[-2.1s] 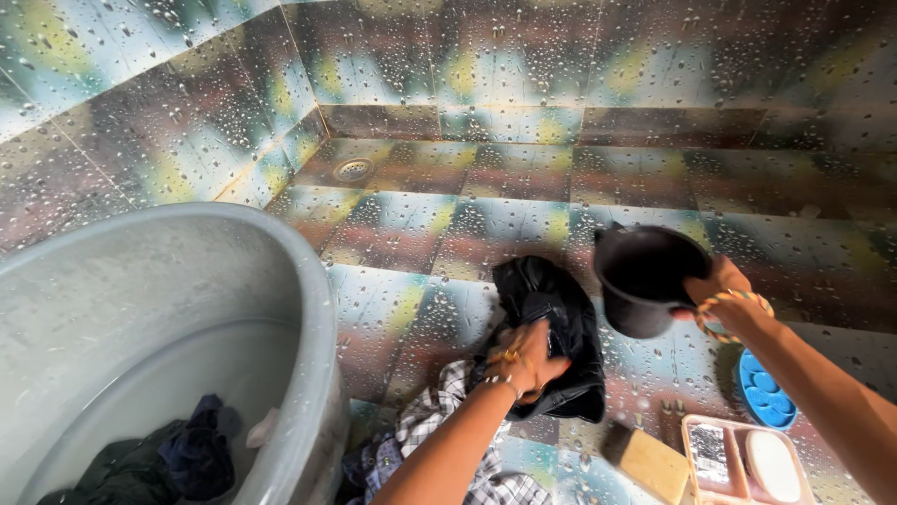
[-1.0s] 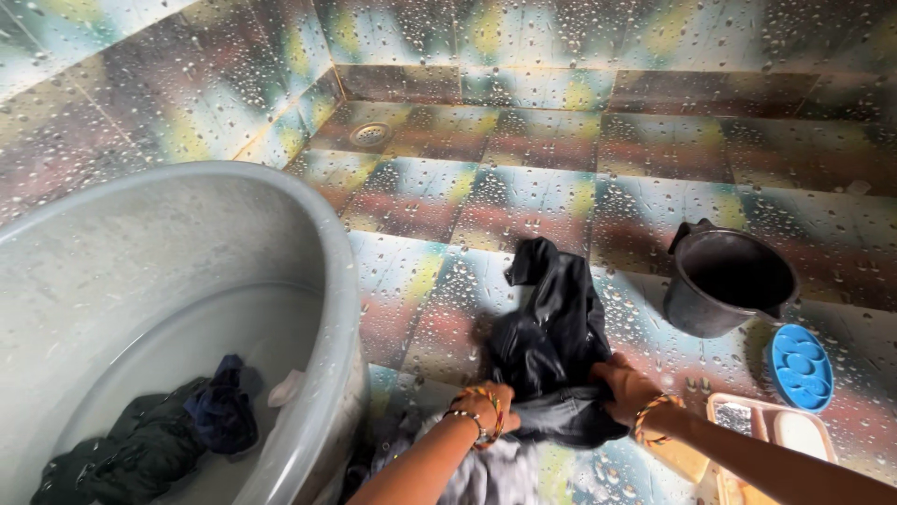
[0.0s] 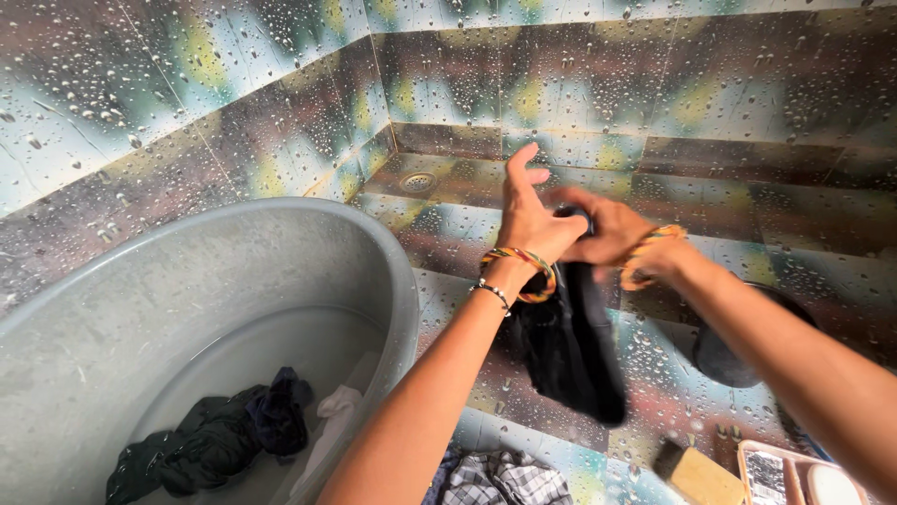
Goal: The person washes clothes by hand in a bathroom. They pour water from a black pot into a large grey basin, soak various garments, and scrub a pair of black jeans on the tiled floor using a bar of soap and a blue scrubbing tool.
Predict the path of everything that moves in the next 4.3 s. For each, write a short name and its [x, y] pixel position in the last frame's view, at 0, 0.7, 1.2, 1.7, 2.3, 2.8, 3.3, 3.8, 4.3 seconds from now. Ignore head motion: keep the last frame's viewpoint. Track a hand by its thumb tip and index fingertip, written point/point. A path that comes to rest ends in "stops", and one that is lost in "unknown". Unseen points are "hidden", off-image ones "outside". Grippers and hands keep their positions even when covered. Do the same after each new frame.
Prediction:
black jeans: [568, 330] [548, 257] [595, 158] [553, 380] [557, 412] [547, 390] [550, 382] [566, 392] [560, 413]
left hand: [571, 220]/[529, 152] [498, 204]/[492, 193] [535, 83]/[554, 64] [524, 446]/[538, 437] [521, 495]/[527, 481] [610, 445]/[604, 389] [618, 451]/[614, 395] [639, 457]/[623, 370] outside/[621, 447]
right hand: [557, 257]/[548, 204] [615, 128]/[615, 113] [705, 52]/[723, 61] [632, 469]/[650, 467] [649, 402]/[655, 396] [639, 350]/[623, 338] [596, 319]/[610, 315] [653, 308]/[662, 290] [657, 441]/[648, 403]

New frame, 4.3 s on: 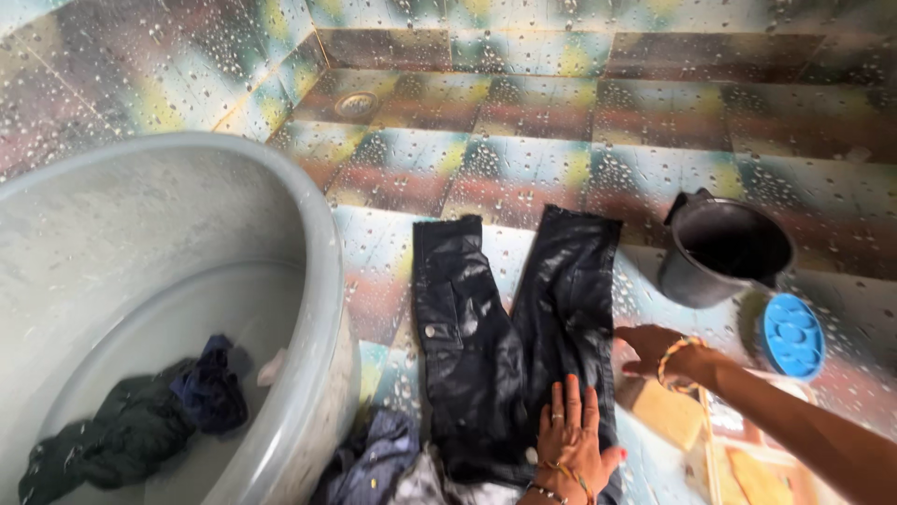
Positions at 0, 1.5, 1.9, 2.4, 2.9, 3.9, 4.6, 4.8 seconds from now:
black jeans: [519, 351] [519, 351] [519, 351] [519, 351] [519, 351] [556, 366] stops
yellow soap bar: [667, 412] [549, 358] [477, 388] [442, 398] [480, 337] [483, 312] [551, 251] [571, 298]
left hand: [624, 453]/[584, 385] [543, 484]/[539, 463] [509, 487]/[494, 472] [513, 498]/[499, 463] [536, 456]/[510, 373] [536, 452]/[520, 422] [564, 425]/[555, 383] [600, 439]/[592, 382]
right hand: [621, 372]/[612, 334] [543, 383]/[537, 346] [477, 410]/[468, 374] [443, 418]/[435, 389] [492, 355]/[474, 314] [476, 335]/[469, 302] [552, 264]/[553, 241] [566, 316]/[575, 285]

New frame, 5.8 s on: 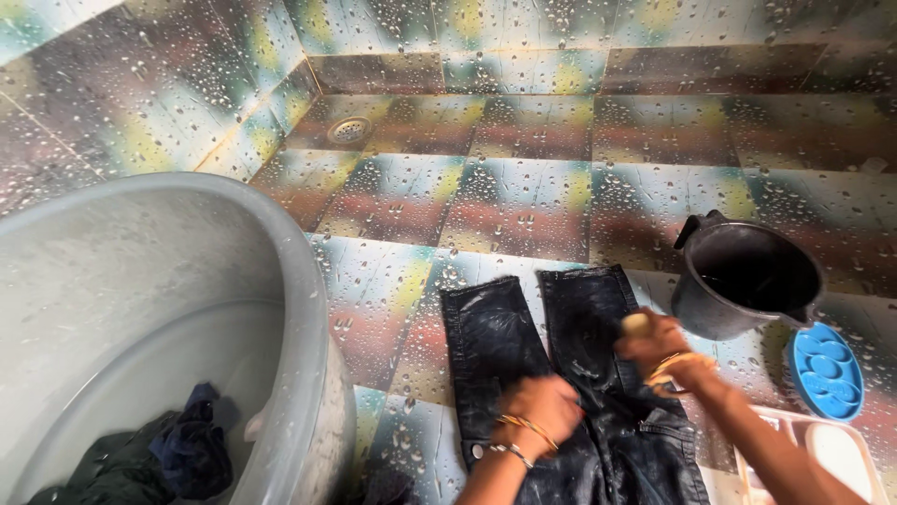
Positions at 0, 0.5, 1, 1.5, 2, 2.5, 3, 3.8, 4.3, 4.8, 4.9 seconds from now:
black jeans: [572, 393] [570, 396] [557, 374] [551, 381] [554, 370] [576, 356] [676, 103] [535, 353] [540, 367] [557, 373] [557, 373]
yellow soap bar: [638, 328] [633, 323] [514, 377] [560, 366] [641, 360] [693, 394] [622, 387] [639, 364] [622, 351] [576, 398] [592, 349]
left hand: [573, 415]/[567, 408] [476, 355]/[459, 354] [481, 408]/[467, 368] [511, 432]/[501, 396] [601, 449]/[592, 437] [605, 283]/[592, 311] outside [514, 410]/[488, 392] [610, 503]/[611, 484] [539, 476]/[461, 402] [541, 483]/[461, 404]
right hand: [628, 353]/[633, 328] [627, 334]/[633, 318] [514, 385]/[515, 358] [566, 372]/[569, 351] [630, 374]/[640, 349] [679, 362]/[678, 381] [604, 379]/[606, 374] [619, 347]/[630, 348] [596, 346]/[617, 333] [576, 434]/[553, 396] [584, 369]/[589, 333]

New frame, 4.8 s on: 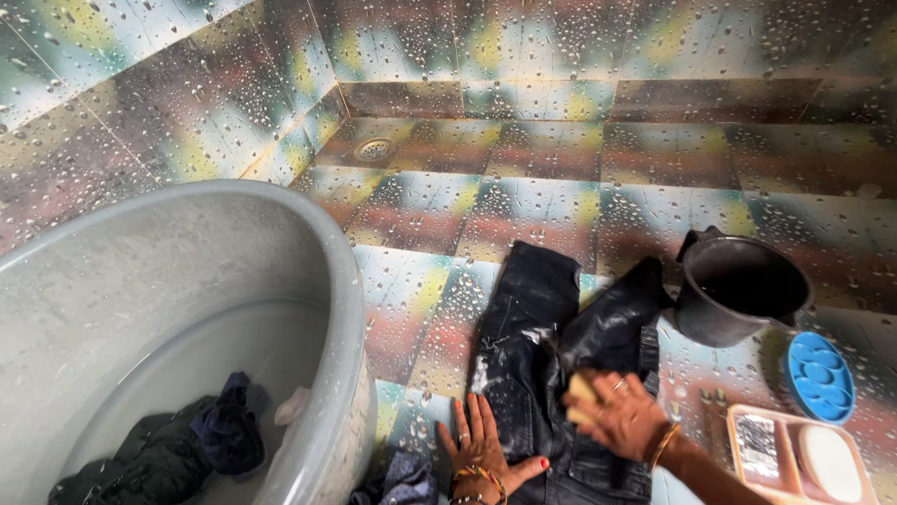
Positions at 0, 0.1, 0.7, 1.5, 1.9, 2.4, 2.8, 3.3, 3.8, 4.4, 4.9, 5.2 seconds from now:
black jeans: [563, 376] [563, 376] [563, 376] [563, 380] [567, 386] [563, 380] [565, 381] [567, 389] [578, 404] [581, 413] stops
yellow soap bar: [582, 397] [598, 356] [521, 358] [589, 363] [606, 318] [528, 313] [556, 395] [623, 329] [671, 337] [675, 350] [715, 425] outside
left hand: [547, 465]/[475, 398] [548, 472]/[475, 400] [549, 465]/[464, 392] [577, 451]/[575, 430] [571, 476]/[566, 460] [575, 474]/[569, 465] [580, 468]/[572, 465] [647, 451]/[615, 419] [665, 484]/[658, 466] [665, 491]/[674, 452] [673, 494]/[651, 427] [673, 498]/[654, 427]
right hand: [582, 430]/[560, 395] [589, 373]/[595, 340] [511, 379]/[501, 348] [582, 368]/[599, 347] [591, 327]/[604, 312] [515, 332]/[514, 305] [572, 411]/[540, 377] [615, 333]/[619, 308] [674, 361]/[668, 333] [655, 359]/[667, 338] [763, 457]/[717, 435] outside

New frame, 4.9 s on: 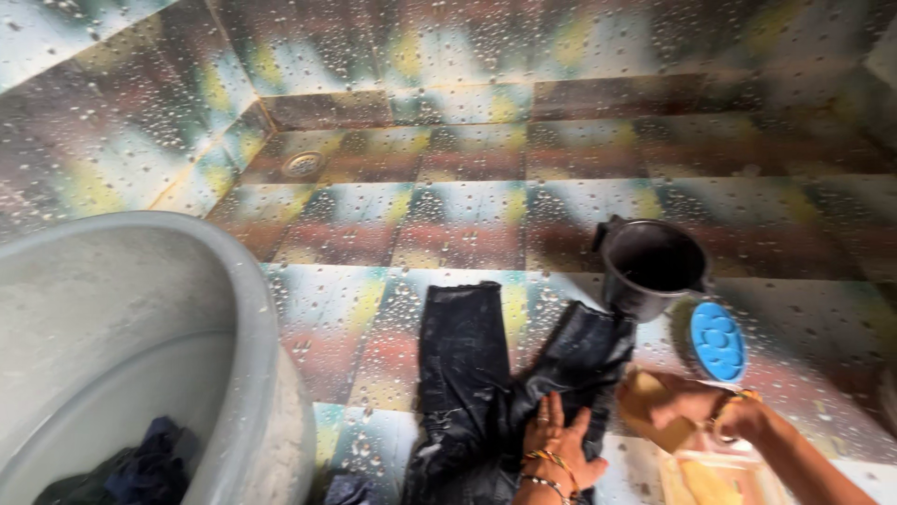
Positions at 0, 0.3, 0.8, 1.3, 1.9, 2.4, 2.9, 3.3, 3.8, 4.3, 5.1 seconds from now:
black jeans: [513, 407] [513, 407] [513, 407] [513, 407] [517, 398] [501, 367] stops
yellow soap bar: [641, 397] [726, 487] [710, 482] stops
blue scrubbing brush: [716, 341] [716, 341] [719, 337] [736, 344] [587, 373] [542, 326] [439, 396] [426, 396] [435, 373] [439, 356] [447, 431]
left hand: [605, 469]/[584, 408] [606, 473]/[586, 408] [620, 469]/[590, 409] [475, 385]/[469, 366] [448, 362]/[433, 362] [484, 382]/[463, 353] [482, 468]/[440, 436] [468, 462]/[460, 442] [471, 461]/[465, 447] [479, 457]/[471, 443] [484, 476]/[475, 463]
right hand: [675, 423]/[637, 408] [717, 501]/[698, 474] [705, 351]/[738, 330] [709, 352]/[751, 323] [568, 373]/[578, 346] [518, 339]/[526, 299] [426, 422]/[407, 381] [410, 418]/[403, 385] [408, 399]/[401, 369] [408, 382]/[397, 349] [416, 454]/[403, 419]

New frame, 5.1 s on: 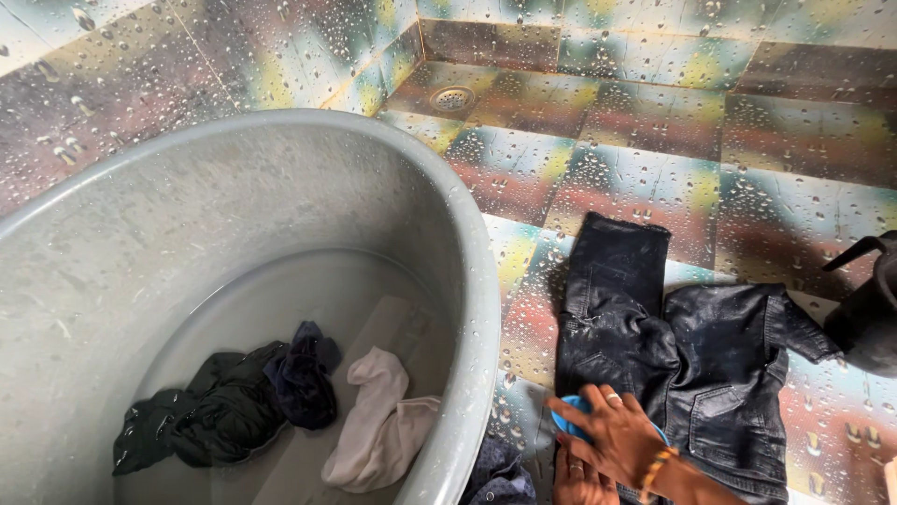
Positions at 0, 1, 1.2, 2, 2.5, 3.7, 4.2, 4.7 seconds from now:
black jeans: [673, 358] [673, 358] [673, 358] [673, 358] [673, 358] [673, 358] [673, 358] [679, 384]
blue scrubbing brush: [603, 424] [612, 390] [618, 371] [771, 439] [743, 383] [751, 448] [767, 369] [740, 413]
left hand: [608, 476]/[597, 459] [579, 479]/[577, 444] [565, 471]/[574, 446] [683, 494]/[692, 467] outside/[709, 491] outside/[692, 487] outside/[720, 486] outside/[697, 495]
right hand: [565, 436]/[551, 394] [570, 398]/[561, 359] [571, 374]/[571, 335] [733, 435]/[734, 388] [697, 393]/[689, 351] [711, 455]/[735, 396] [708, 355]/[724, 315] [706, 405]/[721, 359]

